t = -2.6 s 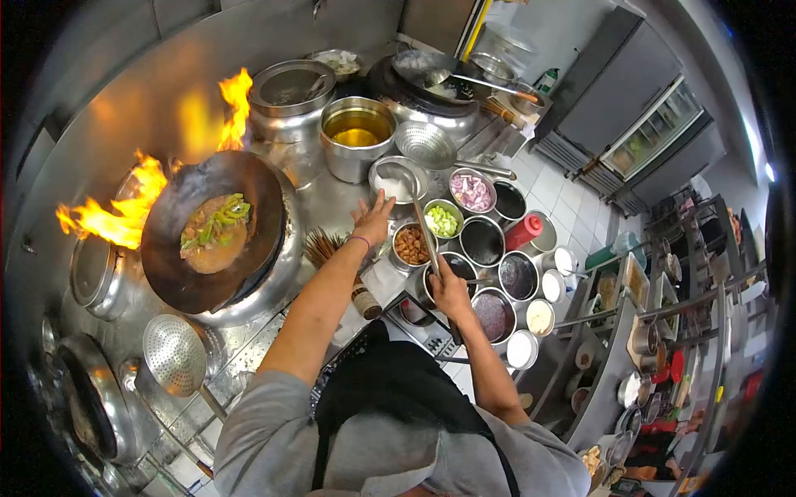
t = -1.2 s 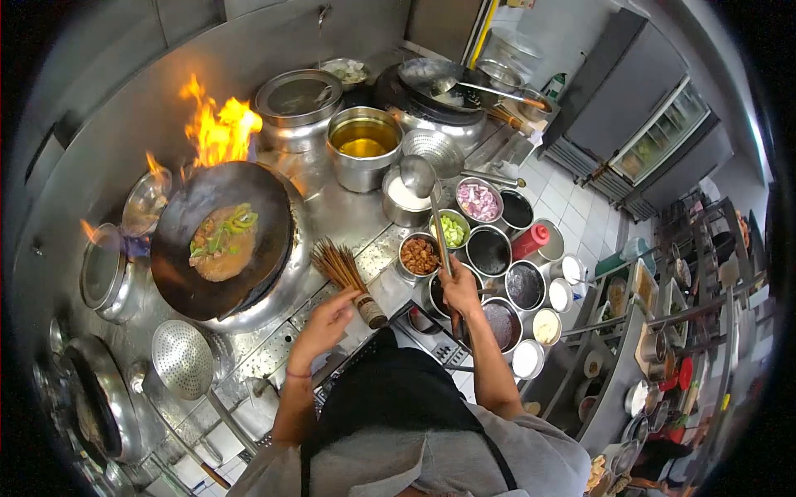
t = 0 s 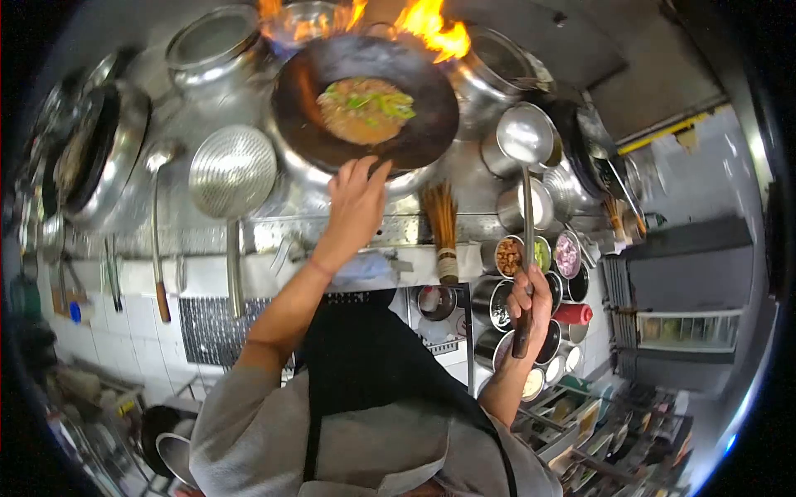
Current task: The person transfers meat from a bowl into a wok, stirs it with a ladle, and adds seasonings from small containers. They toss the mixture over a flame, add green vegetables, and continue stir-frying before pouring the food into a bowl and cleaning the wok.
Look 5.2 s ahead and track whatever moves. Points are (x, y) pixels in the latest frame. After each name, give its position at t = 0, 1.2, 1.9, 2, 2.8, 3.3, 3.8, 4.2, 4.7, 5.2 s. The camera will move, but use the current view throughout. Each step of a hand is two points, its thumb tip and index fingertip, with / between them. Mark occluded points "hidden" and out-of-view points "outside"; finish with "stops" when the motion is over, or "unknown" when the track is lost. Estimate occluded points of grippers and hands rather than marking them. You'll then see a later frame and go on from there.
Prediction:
black wok: (366, 104) (360, 115) (368, 123) (369, 127) (360, 127) (362, 122) (364, 118) (364, 115) (365, 104) (365, 104)
long steel ladle with wooden handle: (527, 211) (424, 177) (422, 152) (425, 138) (433, 177) (432, 176) (432, 170) (449, 132) (501, 171) (541, 189)
left hand: (382, 189)/(387, 170) (385, 183)/(372, 190) (386, 189)/(370, 195) (378, 215)/(365, 220) (388, 175)/(371, 182) (379, 202)/(365, 210) (388, 174)/(372, 181) (374, 194)/(360, 203) (322, 220)/(301, 188) (302, 276)/(275, 251)
right hand: (534, 265)/(528, 262) (481, 238)/(473, 206) (473, 207)/(467, 176) (467, 202)/(464, 173) (499, 238)/(489, 204) (486, 238)/(480, 205) (491, 228)/(481, 196) (477, 226)/(483, 201) (485, 210)/(501, 191) (529, 211)/(543, 194)

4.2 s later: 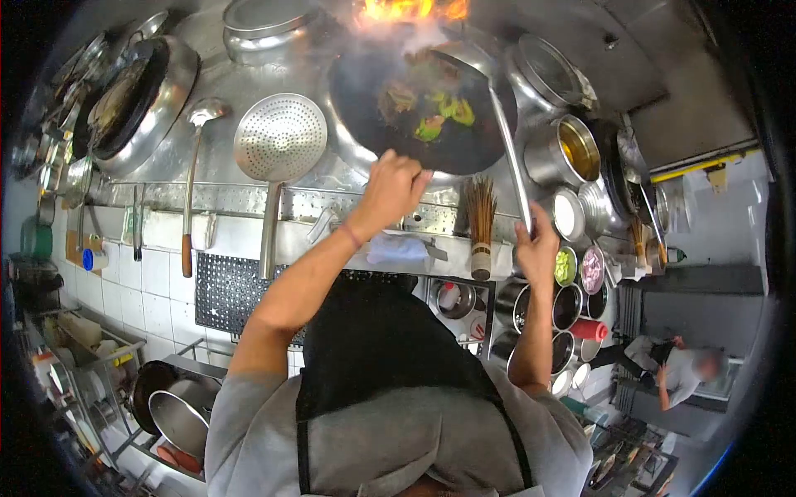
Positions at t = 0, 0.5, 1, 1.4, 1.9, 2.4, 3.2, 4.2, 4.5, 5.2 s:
black wok: (423, 102) (424, 92) (424, 92) (424, 92) (424, 92) (424, 88) (420, 121) (429, 108) (432, 105) (448, 133)
long steel ladle with wooden handle: (504, 130) (546, 175) (579, 199) (508, 127) (475, 148) (494, 190) (485, 136) (498, 138) (526, 147) (514, 194)
small white cloth: (326, 224) (327, 224) (329, 224) (316, 230) (360, 191) (397, 151) (400, 227) (409, 172) (405, 180) (394, 226)
left hand: (428, 177)/(412, 183) (371, 195)/(356, 160) (336, 249)/(314, 221) (318, 223)/(332, 208) (353, 164)/(372, 170) (408, 127)/(406, 138) (410, 200)/(413, 201) (409, 153)/(414, 163) (413, 167)/(417, 172) (403, 214)/(402, 218)
right hand: (518, 223)/(527, 201) (526, 210)/(543, 195) (565, 219)/(580, 205) (502, 154)/(505, 142) (506, 199)/(504, 170) (521, 250)/(522, 219) (508, 199)/(512, 170) (497, 168)/(503, 155) (521, 139)/(527, 152) (521, 208)/(522, 216)

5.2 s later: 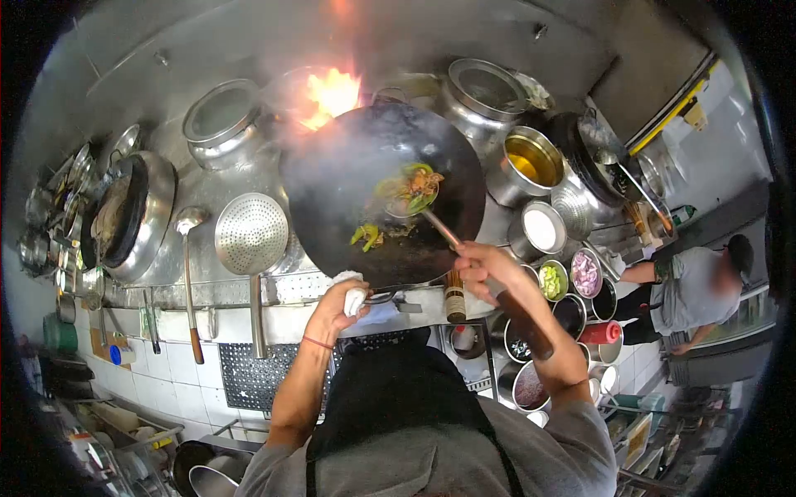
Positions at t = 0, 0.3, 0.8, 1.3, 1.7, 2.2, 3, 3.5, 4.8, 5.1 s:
black wok: (383, 195) (392, 197) (398, 198) (445, 249) (505, 442) outside outside outside outside outside
long steel ladle with wooden handle: (448, 236) (459, 248) (421, 284) (427, 380) outside outside outside outside outside outside
small white cloth: (353, 294) (360, 299) (334, 283) (334, 310) (381, 431) (379, 496) (378, 492) (381, 482) (377, 462) (385, 466)
left hand: (361, 282)/(361, 285) (371, 283)/(368, 287) (348, 275)/(346, 276) (353, 307)/(353, 308) (391, 435)/(391, 429) outside outside/(378, 496) (382, 490)/(381, 488) (381, 468)/(379, 468) (388, 471)/(386, 472)
right hand: (459, 248)/(463, 255) (463, 265)/(463, 266) (411, 294)/(409, 298) (413, 387)/(412, 375) outside outside outside outside outside outside

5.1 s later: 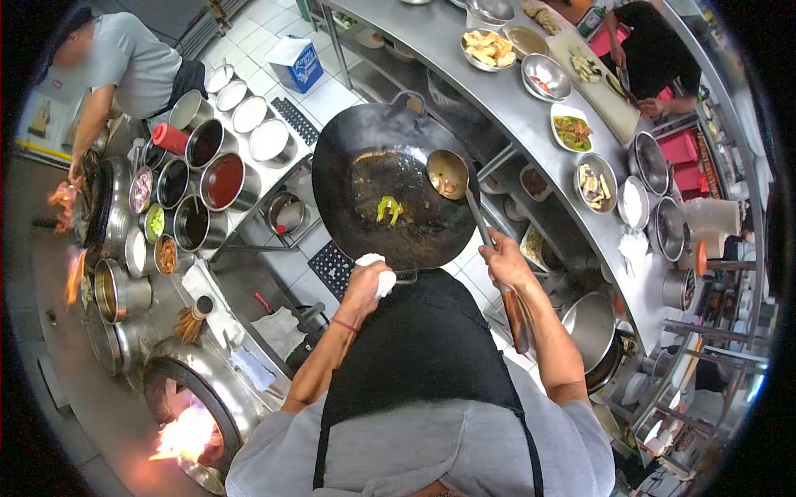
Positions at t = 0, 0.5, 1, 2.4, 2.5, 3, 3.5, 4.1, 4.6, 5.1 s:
black wok: (396, 189) (396, 192) (403, 200) (248, 246) (204, 307) (193, 422) stops
long steel ladle with wooden handle: (480, 226) (419, 241) (545, 188) (381, 177) (281, 240) (193, 375) (189, 387) (175, 387) outside outside
small white cloth: (379, 276) (383, 269) (384, 274) (303, 370) (282, 400) (234, 427) (221, 424) (287, 410) (289, 421) (289, 421)
left hand: (387, 267)/(387, 269) (389, 257)/(389, 261) (391, 264)/(388, 267) (304, 355)/(307, 350) (282, 387)/(284, 382) (223, 426)/(227, 424) (210, 424)/(215, 419) (281, 396)/(295, 416) (303, 415)/(311, 427) (312, 445)/(313, 446)
right hand: (479, 250)/(479, 231) (440, 259)/(429, 253) (547, 227)/(545, 204) (427, 247)/(416, 230) (352, 284)/(341, 270) (224, 378)/(222, 373) (193, 381)/(198, 383) (193, 371)/(192, 370) (238, 495)/(238, 492) outside

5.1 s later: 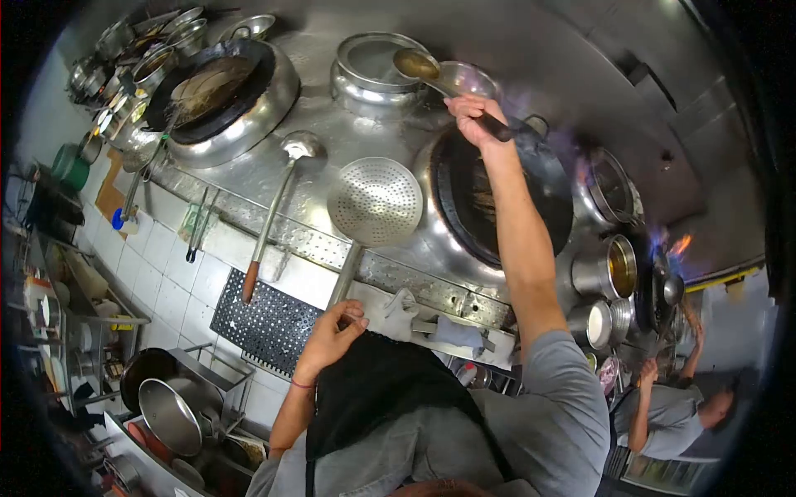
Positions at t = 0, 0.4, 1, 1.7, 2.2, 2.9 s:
long steel ladle with wooden handle: (450, 93) (550, 188) (555, 257) (544, 178) (431, 89) (539, 170)
left hand: (366, 324)/(362, 309) (481, 304)/(487, 287) (513, 268)/(499, 266) (492, 284)/(500, 263) (381, 306)/(387, 295) (393, 304)/(398, 294)
right hand: (465, 94)/(451, 96) (566, 190)/(549, 191) (575, 270)/(558, 269) (542, 220)/(548, 203) (419, 94)/(418, 98) (560, 176)/(543, 176)

